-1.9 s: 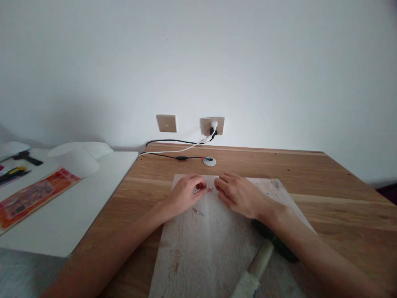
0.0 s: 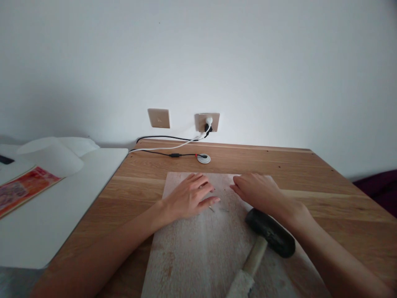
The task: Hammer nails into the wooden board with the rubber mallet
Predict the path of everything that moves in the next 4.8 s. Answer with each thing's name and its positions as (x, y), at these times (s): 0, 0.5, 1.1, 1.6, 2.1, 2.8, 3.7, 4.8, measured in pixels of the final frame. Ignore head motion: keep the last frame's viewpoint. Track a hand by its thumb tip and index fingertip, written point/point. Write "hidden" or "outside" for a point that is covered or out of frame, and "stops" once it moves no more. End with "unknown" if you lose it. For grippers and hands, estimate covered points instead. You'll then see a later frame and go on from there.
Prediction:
pale wooden board: (223, 237) (223, 237) (223, 237) (223, 237) (223, 237) (223, 237) (200, 232) (153, 231)
left hand: (219, 200)/(211, 196) (213, 191)/(210, 189) (199, 173)/(199, 179) (200, 185)/(205, 186) (202, 185)/(206, 188) (200, 192)/(202, 192) (152, 293)/(152, 260) (86, 213)/(86, 202)
right hand: (232, 189)/(240, 188) (228, 200)/(231, 202) (242, 190)/(249, 190) (244, 186)/(243, 192) (251, 185)/(264, 191) (241, 192)/(241, 196) unknown

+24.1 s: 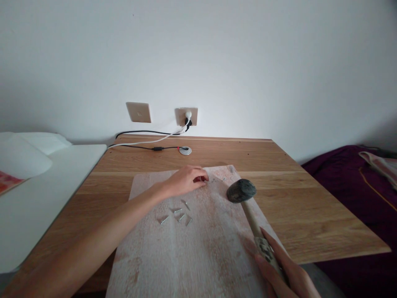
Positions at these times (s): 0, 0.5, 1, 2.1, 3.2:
left hand: (204, 183)/(206, 185) (203, 183)/(208, 178) (203, 183)/(208, 177) (204, 184)/(208, 176) (205, 184)/(208, 173)

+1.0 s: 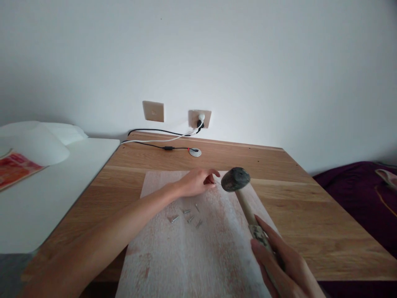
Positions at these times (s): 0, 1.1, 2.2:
right hand: (249, 237)/(250, 221) (247, 233)/(248, 217) (245, 230)/(244, 215)

